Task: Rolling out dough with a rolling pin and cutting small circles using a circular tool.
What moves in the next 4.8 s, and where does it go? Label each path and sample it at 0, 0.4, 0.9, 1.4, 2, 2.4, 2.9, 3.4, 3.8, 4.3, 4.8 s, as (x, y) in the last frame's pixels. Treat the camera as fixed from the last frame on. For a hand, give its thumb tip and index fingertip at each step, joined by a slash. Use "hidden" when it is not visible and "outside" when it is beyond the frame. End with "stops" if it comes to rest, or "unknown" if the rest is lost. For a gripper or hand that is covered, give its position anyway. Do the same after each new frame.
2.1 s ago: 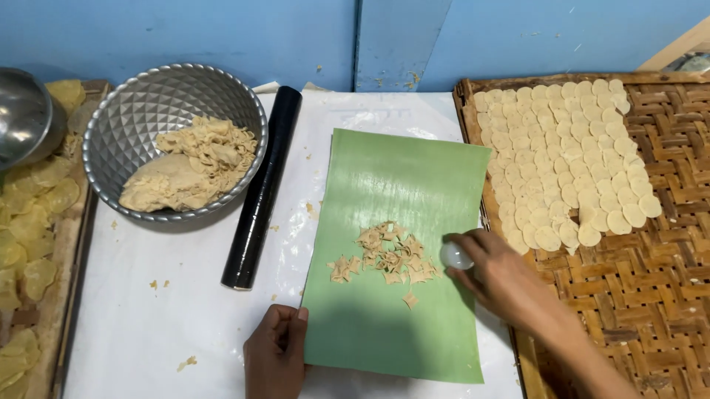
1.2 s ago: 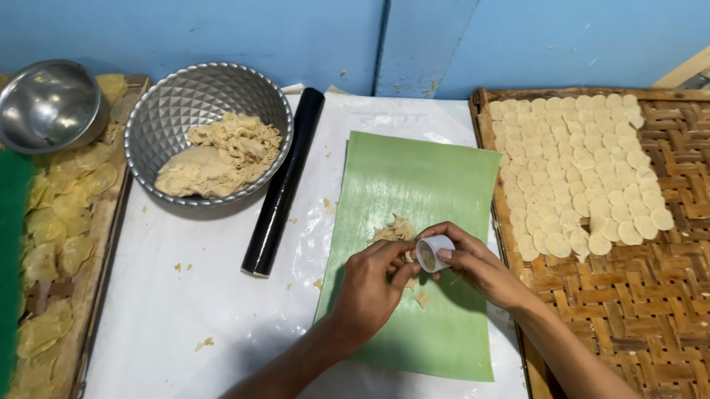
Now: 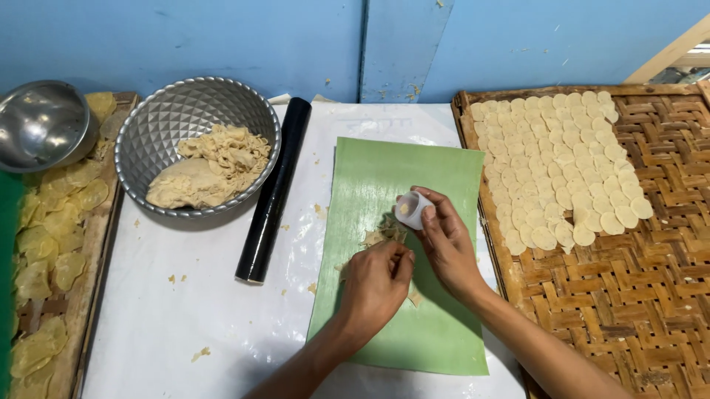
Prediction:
black rolling pin: (275, 188) (275, 188) (275, 188) (275, 188) (275, 188) (275, 188) (271, 187) (284, 180) (317, 194) stops
small white circular cutter: (413, 209) (535, 203) (537, 212) stops
batch of dough scraps: (388, 237) (389, 261) (387, 251) (383, 255) (373, 252) (365, 256) (375, 257) (380, 255) (387, 244) (382, 252) (384, 237)
left hand: (405, 259)/(406, 263) (396, 247)/(398, 243) (361, 242)/(366, 235) (359, 251)/(365, 241) (353, 256)/(358, 233) (284, 245)/(257, 221) (279, 244)/(249, 219) (286, 251)/(265, 225) (312, 265)/(295, 236) (316, 265)/(302, 239) (314, 264)/(301, 238)
right hand: (425, 213)/(411, 190) (525, 203)/(539, 181) (493, 240)/(506, 207) (410, 291)/(409, 273) (380, 273)/(371, 257) (357, 268)/(374, 229) (390, 242)/(386, 222) (391, 286)/(393, 238) (358, 286)/(355, 270) (404, 254)/(396, 241) (377, 267)/(378, 255)

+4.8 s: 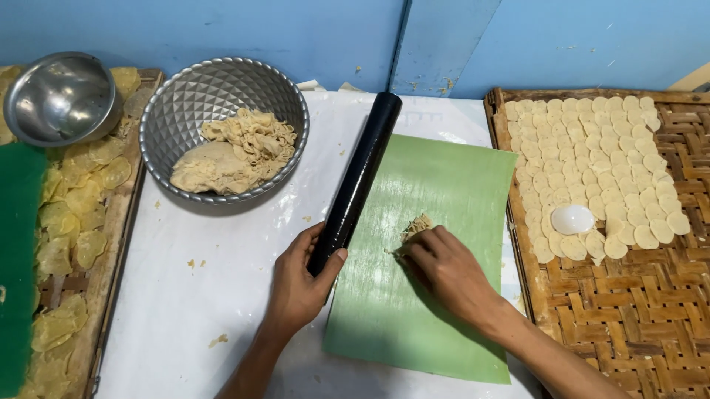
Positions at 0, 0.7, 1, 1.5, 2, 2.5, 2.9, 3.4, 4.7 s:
black rolling pin: (355, 186) (369, 191) (405, 220) (405, 246) (403, 232) (398, 218) (399, 203) (409, 187) (409, 248)
light green plastic sheet: (426, 255) (426, 255) (421, 272) (408, 270) stops
batch of dough scraps: (415, 235) (405, 250) stops
left hand: (342, 256)/(329, 228) (339, 263)/(341, 230) (353, 293)/(351, 255) (383, 264)/(380, 233) (388, 247)/(363, 210) (384, 209)/(365, 170) (381, 159)/(352, 127) (376, 217)/(359, 200) (399, 263)/(378, 224)
right hand: (403, 265)/(404, 252) (476, 179)/(470, 156) (449, 155)/(443, 162) (443, 260)/(441, 221) (431, 233)/(430, 197) (428, 197)/(428, 165) (429, 141)/(438, 116) (480, 126)/(461, 133) (436, 258)/(436, 219)

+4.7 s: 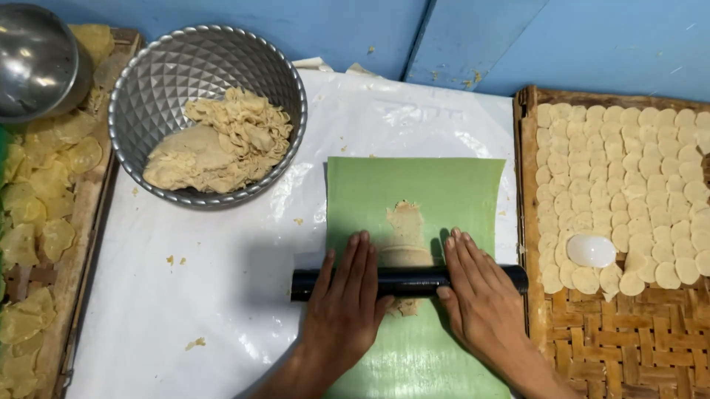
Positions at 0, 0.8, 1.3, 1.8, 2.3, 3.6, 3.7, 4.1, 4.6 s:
black rolling pin: (408, 282) (409, 255) (400, 290) (403, 235) (405, 241) (402, 190) (403, 182) (408, 165) (408, 145)
left hand: (396, 295)/(376, 246) (401, 244)/(377, 196) (379, 304)/(371, 274) (389, 206)/(377, 163) (399, 229)/(380, 178) (398, 171)/(376, 130) (401, 151)/(379, 113) (375, 183)/(368, 143) (371, 195)/(352, 175)
right hand: (438, 283)/(444, 238) (453, 182)/(464, 136) (444, 286)/(446, 243) (430, 207)/(431, 172) (433, 229)/(438, 186) (425, 155)/(430, 123) (432, 135)/(441, 104) (467, 87)/(469, 80) (423, 185)/(419, 174)

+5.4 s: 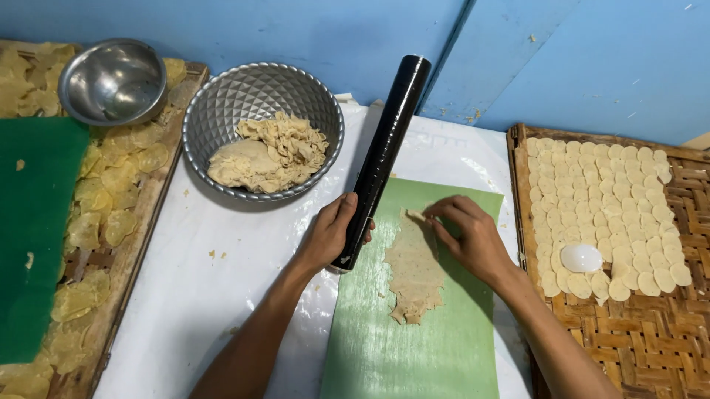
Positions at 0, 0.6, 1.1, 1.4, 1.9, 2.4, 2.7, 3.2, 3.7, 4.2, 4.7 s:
black rolling pin: (380, 164) (381, 167) (385, 169) (385, 170) (420, 238) (422, 212) (420, 222) (418, 192) (429, 199) (429, 224) (424, 243)
light green plastic sheet: (415, 293) (415, 293) (415, 293) (415, 293) (415, 293) (415, 293) (415, 293) (415, 293) (415, 293) (417, 262) (415, 259)
left hand: (350, 196)/(369, 218) (356, 196)/(373, 222) (356, 198)/(373, 223) (358, 198)/(374, 221) (382, 253)/(383, 226) (405, 199)/(385, 168) (406, 223)/(387, 183) (408, 149)/(381, 118) (399, 210)/(405, 179) (396, 235)/(399, 207) (407, 228)/(387, 196)
right hand: (432, 223)/(430, 216) (429, 215)/(427, 208) (432, 213)/(432, 210) (434, 238)/(429, 230) (459, 249)/(459, 227) (437, 204)/(447, 172) (436, 226)/(444, 187) (453, 145)/(462, 121) (461, 173)/(455, 171) (456, 160)/(454, 148) (439, 232)/(458, 195)

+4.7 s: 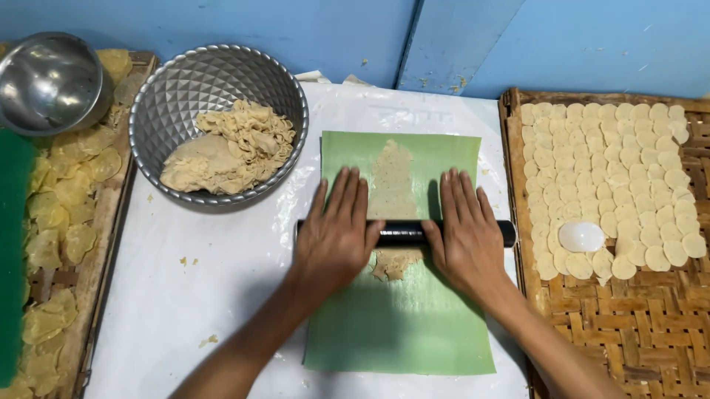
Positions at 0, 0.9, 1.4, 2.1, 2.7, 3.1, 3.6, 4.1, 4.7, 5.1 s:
black rolling pin: (406, 233) (407, 261) (402, 202) (403, 237) (401, 209) (401, 197) (403, 218) (403, 218) (401, 235) (398, 260)
left hand: (385, 219)/(363, 182) (368, 269)/(367, 233) (353, 242)/(341, 204) (374, 253)/(370, 221) (381, 191)/(358, 148) (382, 166)/(357, 130) (378, 202)/(354, 168) (380, 191)/(354, 155) (377, 175)/(348, 140) (379, 230)/(349, 186)
right hand: (423, 219)/(443, 175) (408, 379)/(413, 283) (400, 269)/(408, 266) (420, 234)/(416, 198) (415, 183)/(422, 143) (416, 162)/(423, 129) (424, 202)/(433, 166) (423, 199)/(438, 161) (436, 168)/(457, 137) (435, 223)/(445, 189)

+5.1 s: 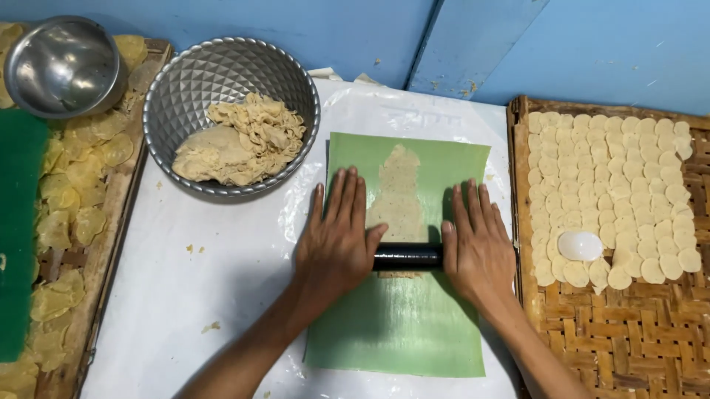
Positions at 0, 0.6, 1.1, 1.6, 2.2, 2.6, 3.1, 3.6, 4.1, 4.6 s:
black rolling pin: (406, 256) (414, 304) (409, 270) (409, 229) (410, 298) (407, 312) (356, 186) (361, 182) (353, 176) (330, 142)
light green plastic sheet: (401, 250) (401, 250) (397, 230) (403, 223) (403, 223) (403, 223) (398, 267) (344, 323) stops
small pinch of dough: hidden hidden hidden hidden hidden hidden hidden (268, 128) (273, 104) (392, 116)
left hand: (389, 224)/(362, 180) (387, 344)/(373, 289) (342, 284)/(367, 249) (386, 182)/(358, 146) (387, 342)/(367, 289) (365, 327)/(366, 297) (328, 213)/(316, 186) (322, 203)/(318, 188) (321, 196)/(311, 176) (312, 190)/(289, 172)
right hand: (444, 221)/(456, 188) (449, 340)/(467, 295) (414, 343)/(462, 266) (445, 188)/(466, 153) (435, 344)/(464, 295) (435, 355)/(437, 335) (456, 359)/(461, 358) (279, 145)/(269, 127) (276, 107)/(265, 92) (390, 116)/(388, 104)

